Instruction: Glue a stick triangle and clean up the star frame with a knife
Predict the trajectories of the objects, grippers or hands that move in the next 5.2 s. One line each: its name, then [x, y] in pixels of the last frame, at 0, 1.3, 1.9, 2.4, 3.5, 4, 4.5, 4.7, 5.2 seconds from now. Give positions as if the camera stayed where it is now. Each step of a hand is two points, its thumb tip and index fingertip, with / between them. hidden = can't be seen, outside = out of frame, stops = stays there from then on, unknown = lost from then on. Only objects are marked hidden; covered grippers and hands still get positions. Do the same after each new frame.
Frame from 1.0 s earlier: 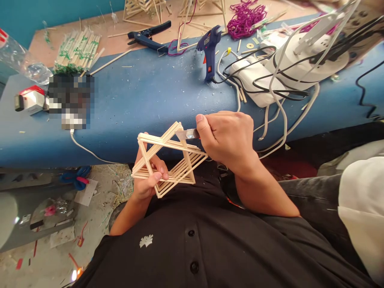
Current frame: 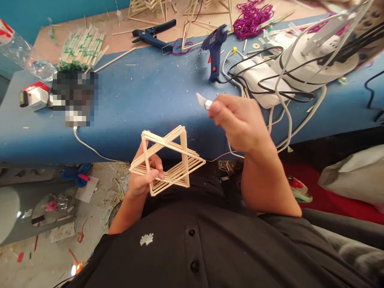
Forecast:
wooden stick star frame: [167, 160] [175, 149] [167, 153] [170, 156] [165, 157] [168, 159] [163, 160] [164, 157] [163, 156]
orange utility knife: hidden [216, 119] [213, 137] [209, 133] [210, 137] [210, 136] [237, 99] [211, 128] [207, 139]
left hand: [161, 171]/[152, 134] [119, 154]/[158, 135] [163, 174]/[163, 160] [164, 175]/[169, 176] [157, 173]/[158, 174] [165, 179]/[166, 181] [154, 174]/[156, 168] [161, 173]/[163, 175] [171, 177]/[171, 179]

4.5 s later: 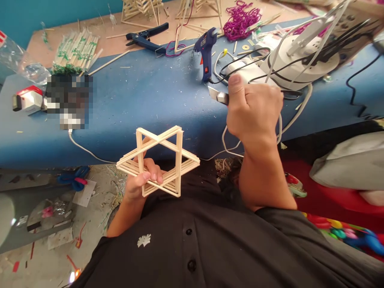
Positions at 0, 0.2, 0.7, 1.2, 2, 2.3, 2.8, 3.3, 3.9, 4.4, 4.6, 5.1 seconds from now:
wooden stick star frame: [160, 160] [160, 157] [159, 156] [160, 156] [160, 157] [161, 157] [166, 159] [164, 161] [161, 164] [165, 165] [165, 163] [174, 163]
orange utility knife: [229, 99] [205, 127] [201, 138] [201, 139] [202, 137] [204, 136] [205, 133] [213, 128] [216, 135] [218, 119] [228, 108] [205, 131]
left hand: [151, 174]/[153, 168] [157, 172]/[159, 175] [167, 176]/[168, 179] [164, 176]/[166, 180] [164, 178]/[165, 181] [161, 177]/[163, 179] [161, 170]/[161, 154] [153, 172]/[157, 151] [157, 177]/[152, 181] [158, 174]/[160, 163] [158, 171]/[161, 147] [164, 169]/[172, 141]
right hand: [226, 74]/[226, 110] [189, 120]/[212, 138] [180, 137]/[207, 144] [179, 137]/[205, 144] [180, 135]/[206, 143] [180, 134]/[208, 143] [183, 133]/[208, 139] [195, 124]/[222, 133] [180, 136]/[182, 140] [180, 129]/[188, 137] [190, 117]/[193, 122] [179, 148]/[173, 126]

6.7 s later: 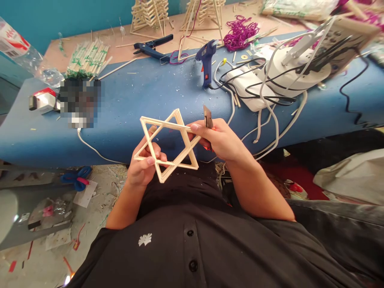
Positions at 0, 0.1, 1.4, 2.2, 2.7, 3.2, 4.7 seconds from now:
wooden stick star frame: [168, 145] [168, 133] [147, 100] stops
orange utility knife: [208, 128] [207, 120] [170, 82] stops
blue hot glue gun: [206, 58] [206, 58] [206, 58] [208, 49] [201, 73] [194, 81] [192, 82]
left hand: [156, 157]/[157, 133] [154, 143]/[152, 128] [146, 106]/[147, 109] [147, 105]/[144, 114] stops
right hand: [186, 124]/[190, 141] [186, 117]/[191, 134] [200, 49]/[200, 55] [199, 66]/[203, 66] [192, 78]/[198, 84] [188, 86]/[197, 92] [186, 84]/[193, 93]

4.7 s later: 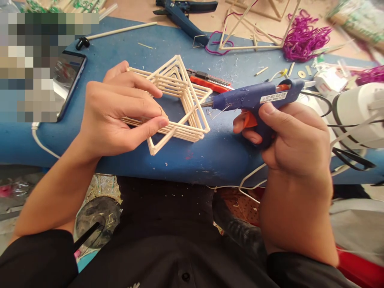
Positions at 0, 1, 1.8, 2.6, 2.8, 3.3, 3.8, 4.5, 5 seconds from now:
blue hot glue gun: [259, 100] [262, 96] [264, 69] [255, 58] [255, 57] [256, 56] [257, 56] [262, 57] [267, 54]
left hand: [165, 115]/[155, 130] [166, 116]/[157, 131] [166, 116]/[158, 130] [165, 113]/[158, 130] [167, 116]/[158, 131] [167, 114]/[157, 129] [167, 116]/[159, 132] [165, 119]/[160, 130] [154, 108]/[158, 82]
right hand: [249, 102]/[245, 116] [252, 100]/[248, 114] [258, 73]/[254, 98] [243, 59]/[246, 90] [247, 61]/[244, 91] [246, 58]/[249, 90] [241, 61]/[249, 89] [247, 67]/[244, 77] [252, 66]/[250, 72]

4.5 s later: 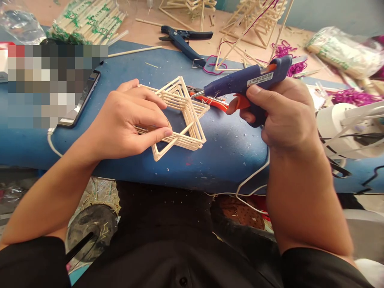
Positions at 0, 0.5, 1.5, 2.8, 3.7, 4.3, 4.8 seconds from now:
wooden stick star frame: [170, 117] [170, 117] [168, 116] [181, 129] [195, 114] stops
blue hot glue gun: [250, 82] [254, 80] [268, 74] [295, 91] [333, 103] [278, 145] [246, 169]
left hand: [169, 129]/[165, 138] [161, 119]/[167, 99] [153, 155]/[118, 85] [152, 154]/[144, 136] [206, 161]/[208, 151] [175, 128]/[166, 124] [179, 127]/[168, 125]
right hand: [238, 89]/[236, 96] [242, 88]/[241, 92] [253, 81]/[249, 91] [274, 92]/[269, 101] [306, 112]/[296, 116] unknown

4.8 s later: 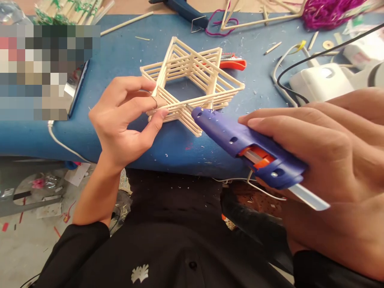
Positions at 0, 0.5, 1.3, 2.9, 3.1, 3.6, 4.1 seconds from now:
wooden stick star frame: [189, 85] [186, 85] [186, 84] [182, 83] [186, 83] [199, 83] [207, 82]
blue hot glue gun: [252, 149] [254, 150] [248, 148] [321, 111] [351, 109] [321, 133] [299, 133]
left hand: [171, 107]/[160, 106] [172, 106]/[162, 106] [166, 108]/[163, 107] [158, 108]/[160, 112] [155, 111]/[158, 109] [175, 100]/[187, 85] [195, 97]/[206, 96]
right hand: [226, 153]/[241, 130] [245, 143]/[243, 126] [239, 145]/[235, 135] [255, 126]/[275, 108] [257, 155]/[312, 116] [271, 145]/[297, 122] [261, 143]/[283, 122]

